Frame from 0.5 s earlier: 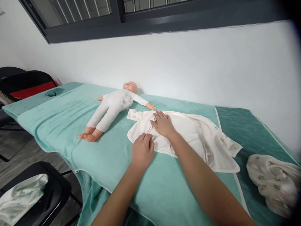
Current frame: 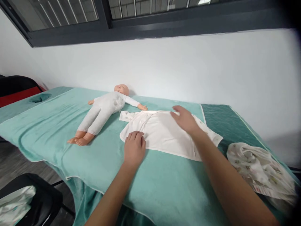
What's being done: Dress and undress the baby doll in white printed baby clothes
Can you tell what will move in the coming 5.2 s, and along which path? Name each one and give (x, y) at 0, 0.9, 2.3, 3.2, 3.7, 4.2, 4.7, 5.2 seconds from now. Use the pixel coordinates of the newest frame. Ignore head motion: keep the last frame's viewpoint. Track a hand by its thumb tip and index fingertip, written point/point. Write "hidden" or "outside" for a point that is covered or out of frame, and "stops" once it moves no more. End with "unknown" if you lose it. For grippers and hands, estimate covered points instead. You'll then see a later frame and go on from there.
baby doll: (106, 104) (106, 104) (106, 104) (108, 106) (142, 106) (168, 121) (167, 128) (176, 130)
white printed baby shirt: (165, 133) (168, 133) (167, 133) (141, 134) (141, 134) (141, 134) (146, 136) (150, 134)
left hand: (142, 138)/(145, 135) (142, 138)/(145, 137) (141, 138)/(145, 137) (94, 106)/(101, 112) (128, 110)/(136, 111) (156, 124)/(160, 124) (145, 123)/(145, 121) (137, 117)/(139, 119)
right hand: (172, 113)/(173, 108) (216, 125)/(222, 121) (186, 127)/(186, 119) (116, 93)/(124, 93) (149, 85)/(159, 82) (176, 103)/(182, 97) (141, 116)/(143, 110) (146, 115)/(149, 112)

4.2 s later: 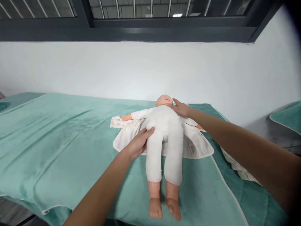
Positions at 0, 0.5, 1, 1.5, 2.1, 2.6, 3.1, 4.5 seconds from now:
baby doll: (164, 124) (163, 131) (172, 132) (174, 134) (176, 128) (173, 126) (166, 127) (169, 130)
white printed baby shirt: (187, 141) (143, 141) (147, 139) (147, 140) (149, 137) (150, 135) (145, 129) (160, 131)
left hand: (154, 128)/(157, 127) (139, 128)/(140, 126) (130, 122)/(133, 125) (136, 122)/(137, 124) (134, 125)/(129, 122) (140, 120)/(141, 120) (156, 115)/(159, 115) (167, 124)/(165, 117)
right hand: (168, 105)/(172, 99) (134, 120)/(136, 115) (141, 119)/(143, 115) (142, 122)/(147, 120) (192, 112)/(190, 112) (191, 120)/(188, 117) (180, 127)/(176, 118) (180, 128)/(175, 118)

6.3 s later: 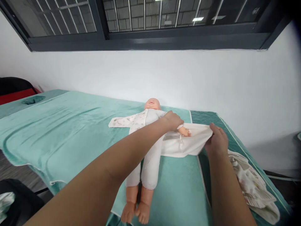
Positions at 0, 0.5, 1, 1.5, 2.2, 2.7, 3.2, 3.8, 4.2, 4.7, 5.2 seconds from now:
baby doll: (154, 143) (153, 123) (152, 137) stops
white printed baby shirt: (178, 141) (180, 142) (148, 133) (148, 131) (148, 129) (146, 130) (154, 131) (153, 132) (151, 132) stops
left hand: (176, 128)/(178, 126) (177, 126)/(176, 119) (173, 110)/(170, 113) (159, 107)/(163, 105) (130, 133)/(133, 130) (127, 152)/(132, 152) (113, 129)/(113, 120) (107, 128)/(112, 123) (106, 128)/(110, 123) (108, 129)/(114, 125) (111, 132)/(116, 129)
right hand: (210, 123)/(214, 129) (195, 125)/(190, 121) (172, 138)/(168, 123) (174, 140)/(170, 131) (159, 149)/(160, 139) (157, 156)/(153, 149) unknown

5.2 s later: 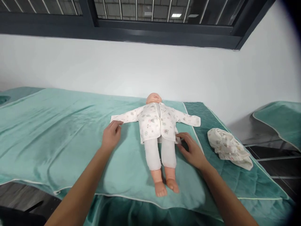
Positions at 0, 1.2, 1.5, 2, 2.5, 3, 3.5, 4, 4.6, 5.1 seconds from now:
baby doll: (158, 127) (158, 127) (159, 126) (162, 120) (164, 119) stops
white printed baby shirt: (158, 122) (159, 122) (159, 120) (162, 116) (162, 116) (163, 115) (162, 113) (141, 119) (139, 122) (139, 122)
white printed baby pants: (228, 148) (228, 148) (228, 148) (228, 148) (228, 148) (228, 148) (228, 148) (228, 148) (225, 143) (210, 176)
left hand: (119, 127)/(123, 124) (140, 126)/(140, 127) (146, 118)/(142, 117) (150, 113)/(145, 111) (150, 116)/(146, 112) (150, 123)/(148, 118) (146, 122)/(146, 123) (126, 122)/(123, 121) (128, 134)/(126, 128) (201, 172)/(200, 135)
right hand: (180, 144)/(177, 137) (178, 123)/(180, 123) (175, 120)/(175, 119) (176, 121)/(177, 114) (177, 120)/(177, 111) (175, 130)/(176, 125) (176, 129)/(174, 130) (200, 128)/(196, 130) (234, 158)/(225, 150) (219, 126)/(198, 136)

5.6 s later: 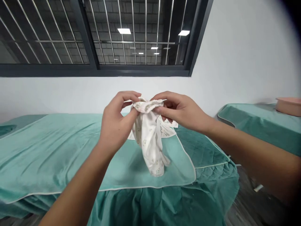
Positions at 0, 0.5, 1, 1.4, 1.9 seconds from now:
white printed baby pants: (150, 133) (148, 141) (150, 141) (151, 141) (156, 138)
left hand: (142, 107)/(141, 102) (143, 92)/(142, 93) (140, 114)/(141, 106) (152, 124)/(153, 116) (153, 116)/(150, 114)
right hand: (155, 110)/(151, 101) (163, 105)/(162, 103) (154, 121)/(153, 120) (154, 112)/(151, 116) (160, 117)/(166, 120)

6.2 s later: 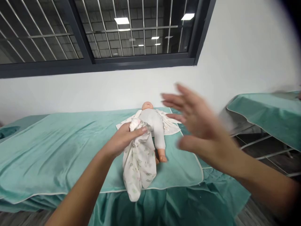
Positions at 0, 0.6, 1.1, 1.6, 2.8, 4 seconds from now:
white printed baby pants: (139, 157) (145, 147) (153, 144) (154, 144) (153, 155) (149, 143)
left hand: (147, 129)/(149, 127) (146, 139)/(151, 127) (155, 140)/(158, 132) (156, 130)/(159, 131) (159, 143)/(160, 140) (149, 125)/(151, 128)
right hand: (161, 140)/(164, 90) (151, 107)/(145, 111) (159, 114)/(152, 120) (163, 128)/(160, 127) (168, 141)/(168, 139) (149, 128)/(152, 128)

